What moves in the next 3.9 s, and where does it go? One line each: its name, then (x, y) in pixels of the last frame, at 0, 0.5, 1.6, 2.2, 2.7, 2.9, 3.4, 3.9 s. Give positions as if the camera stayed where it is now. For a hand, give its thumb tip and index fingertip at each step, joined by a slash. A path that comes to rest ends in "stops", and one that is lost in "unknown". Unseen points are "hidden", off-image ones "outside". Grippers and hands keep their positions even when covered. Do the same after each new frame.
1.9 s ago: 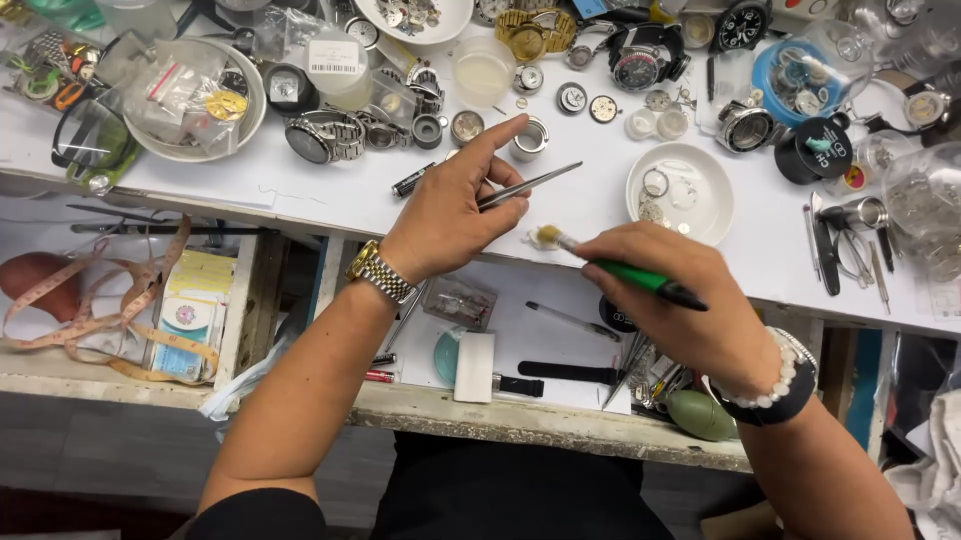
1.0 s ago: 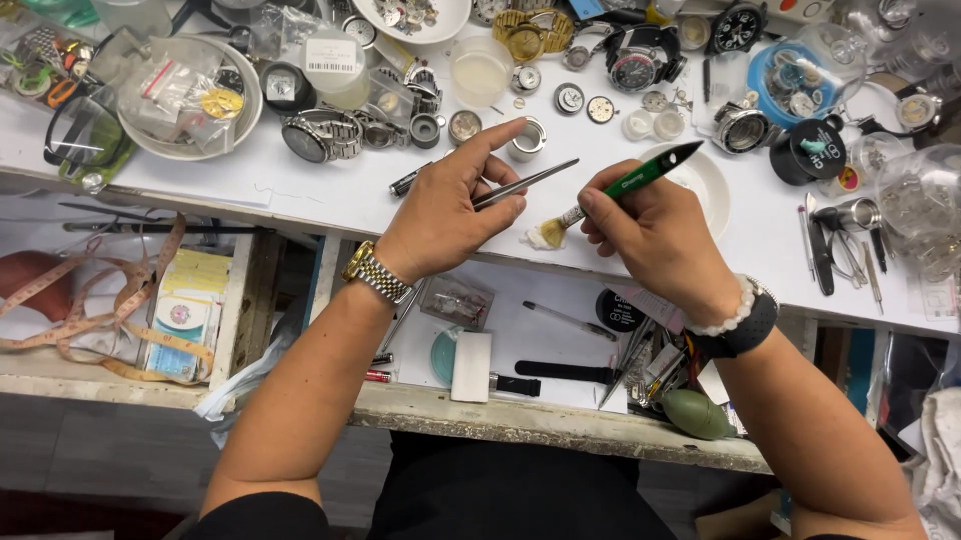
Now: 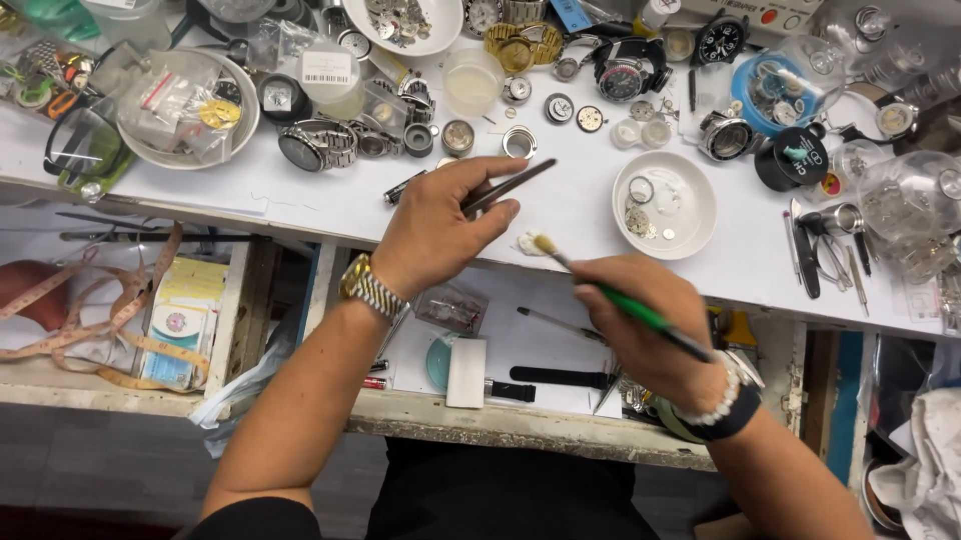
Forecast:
metal tweezers: (508, 185) (496, 315) (519, 298) (428, 308) (534, 308) (525, 307) (537, 327) (567, 346)
green-handled brush: (623, 299) (782, 393) (751, 395) (738, 395) (749, 400) (753, 403) (762, 404) (767, 409)
left hand: (509, 205)/(522, 166) (526, 347)/(529, 298) (513, 304)/(527, 283) (432, 304)/(453, 272) (549, 282)/(560, 237) (555, 295)/(566, 240) (550, 298)/(562, 257) (588, 311)/(588, 307)
right hand: (579, 290)/(566, 270) (767, 377)/(755, 359) (783, 401)/(750, 386) (746, 383)/(721, 378) (742, 384)/(718, 377) (743, 387)/(719, 377) (752, 391)/(725, 378) (758, 398)/(734, 382)

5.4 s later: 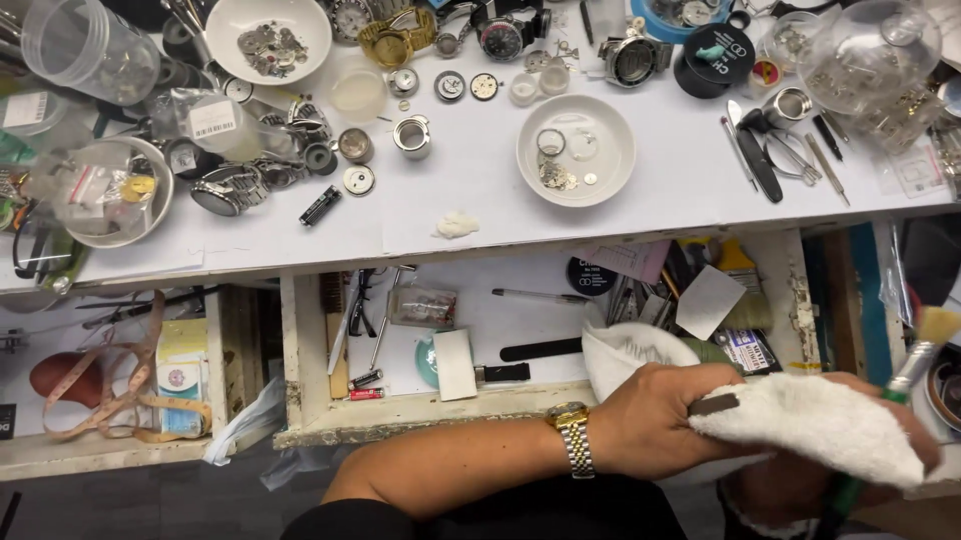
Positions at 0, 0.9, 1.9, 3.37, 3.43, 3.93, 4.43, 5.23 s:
metal tweezers: (713, 405) (612, 390) (419, 249) (401, 375) (398, 373) (259, 474) (253, 469) (377, 264)
green-handled brush: (889, 405) (856, 399) (744, 271) hidden hidden hidden (708, 342) (648, 188)
white towel: (766, 408) (738, 388) (691, 347) stops
left hand: (747, 447)/(724, 421) (641, 369)/(657, 318) (434, 223)/(434, 175) (362, 380)/(373, 379) (357, 379)/(370, 381) (279, 473)/(270, 465) (268, 455)/(257, 451) (388, 271)/(411, 247)
right hand: (774, 412)/(797, 401) (835, 361)/(828, 347) (692, 269)/(712, 251) unknown

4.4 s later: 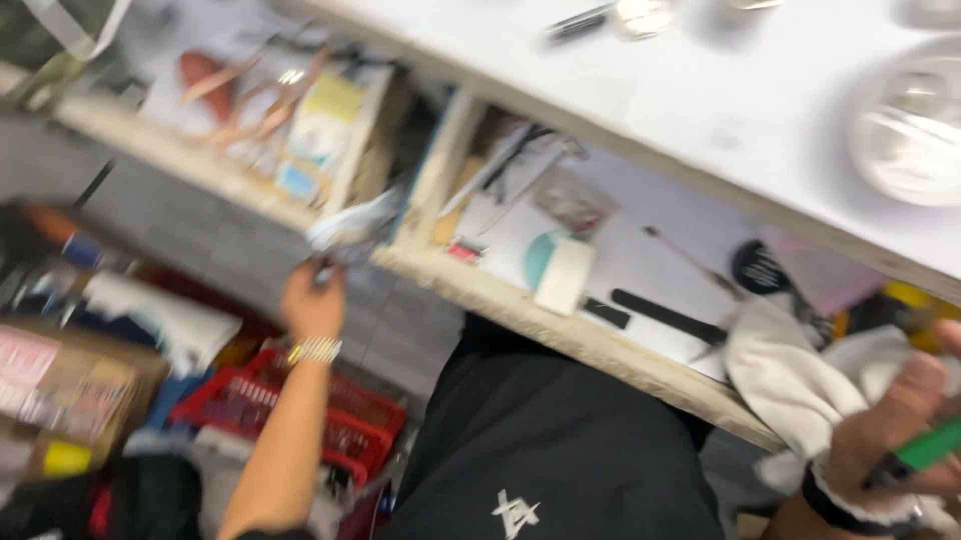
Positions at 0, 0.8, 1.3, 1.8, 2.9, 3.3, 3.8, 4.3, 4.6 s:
metal tweezers: (321, 273) (680, 158) (821, 86) (953, 90) (947, 75) (934, 111) (913, 123) (895, 121) (901, 118)
green-handled brush: (934, 445) outside outside outside outside outside outside outside outside
small white dish with watch parts: (916, 132) (901, 148) (916, 179) (929, 178) stops
thin black ring: (871, 129) (871, 129) (871, 129) (871, 129) (940, 153) (936, 167) (938, 163) (942, 163) (947, 163)
left hand: (339, 268)/(330, 260) (702, 175)/(714, 157) (849, 112)/(875, 72) outside outside outside (942, 130)/(953, 117) (930, 128)/(939, 112) (930, 127)/(940, 111)
right hand: (960, 364)/outside (937, 219)/outside (942, 250)/(948, 246) outside outside outside outside outside outside

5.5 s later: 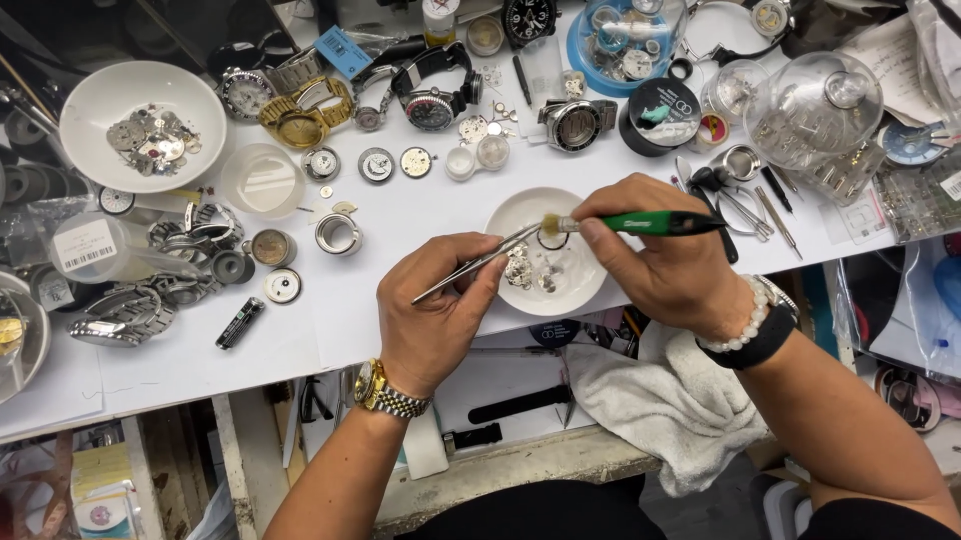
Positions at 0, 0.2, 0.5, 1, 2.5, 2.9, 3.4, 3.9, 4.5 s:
metal tweezers: (476, 262) (478, 262) (470, 282) (423, 295) (467, 298) (476, 263) (426, 286) (453, 290) (456, 281)
green-handled brush: (631, 224) (642, 216) (664, 227) (726, 212) (702, 281) (659, 312) (673, 244) stops
thin black ring: (553, 234) (553, 234) (555, 234) hidden (399, 212) stops
left hand: (501, 254)/(497, 243) (502, 256)/(498, 245) (513, 269)/(504, 251) (460, 271)/(450, 253) (493, 291)/(492, 276) (504, 262)/(499, 240) (456, 285)/(450, 268) (486, 286)/(482, 269) (489, 276)/(485, 261)
right hand: (588, 216)/(576, 218) (596, 211)/(586, 214) (620, 218)/(611, 220) (691, 198)/(674, 197) (702, 286)/(694, 261) (635, 317)/(633, 294) (678, 261)/(685, 236) (691, 253)/(691, 234) (687, 260)/(690, 236)

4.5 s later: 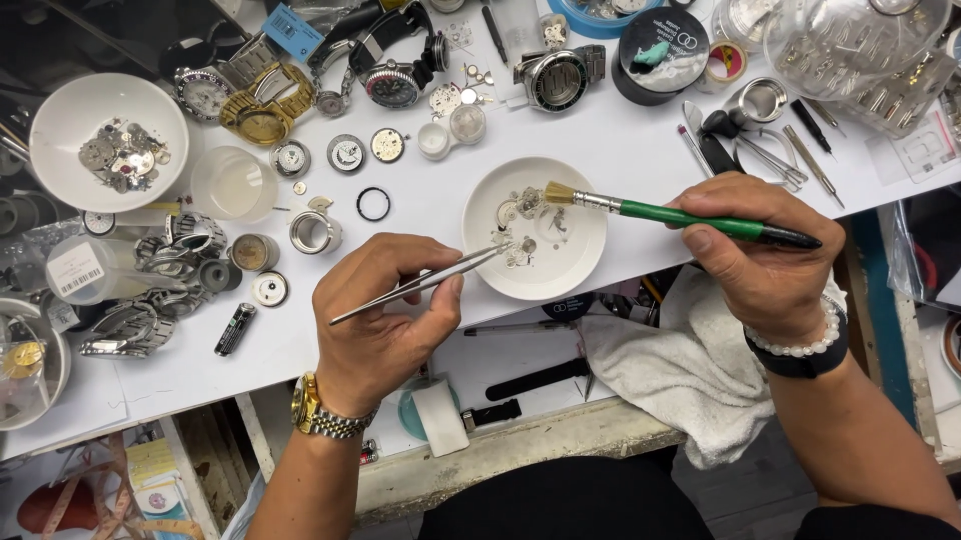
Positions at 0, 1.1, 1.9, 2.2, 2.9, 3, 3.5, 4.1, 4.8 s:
metal tweezers: (420, 282) (392, 286) (386, 287) (384, 289) (378, 291) (379, 291) (398, 291) (408, 281) (410, 279)
green-handled brush: (679, 218) (628, 199) (638, 171) stops
white towel: (683, 368) (683, 368) (683, 368) (725, 359) (927, 315) stops
green rubber air blower: hidden hidden hidden hidden (688, 381) (687, 379) (665, 372) (633, 362) (650, 364)
left hand: (457, 273)/(450, 257) (423, 279)/(407, 260) (416, 282)/(408, 265) (416, 284)/(407, 267) (412, 283)/(401, 268) (411, 285)/(404, 270) (426, 290)/(421, 271) (439, 281)/(435, 261) (444, 276)/(442, 263)
right hand: (688, 231)/(692, 202) (666, 221)/(672, 202) (660, 342)/(680, 331) (679, 397)/(677, 349) (825, 362)/(853, 329) (695, 404)/(695, 349) (660, 390)/(640, 342) (635, 385)/(611, 327) (664, 381)/(633, 326)

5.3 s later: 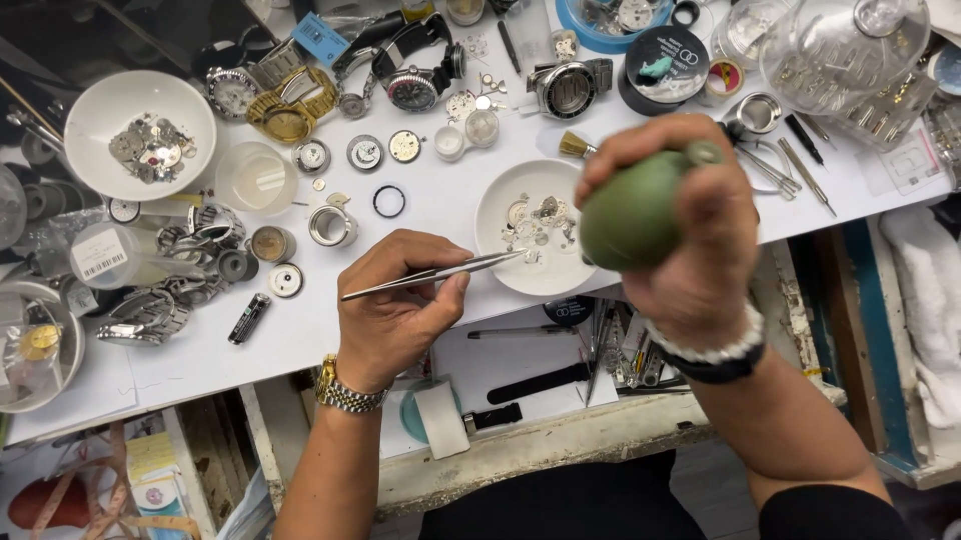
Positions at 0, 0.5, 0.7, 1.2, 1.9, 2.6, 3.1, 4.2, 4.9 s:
green rubber air blower: (638, 213) (534, 234) (534, 224) (526, 242) (524, 232) (528, 241) (557, 218) (597, 250) (564, 249)
left hand: (464, 273)/(460, 258) (456, 276)/(452, 262) (457, 276)/(453, 261) (456, 278)/(454, 263) (456, 277)/(454, 263) (456, 277)/(455, 264) (453, 275)/(449, 258) (465, 281)/(462, 269) (468, 289)/(467, 277)
right hand: (701, 193)/(639, 162) (539, 175)/(542, 192) (546, 178)/(538, 178) (538, 188)/(535, 196) (535, 194)/(526, 190) (535, 192)/(531, 199) (603, 180)/(571, 170) (632, 234)/(605, 207) (591, 221)/(569, 206)

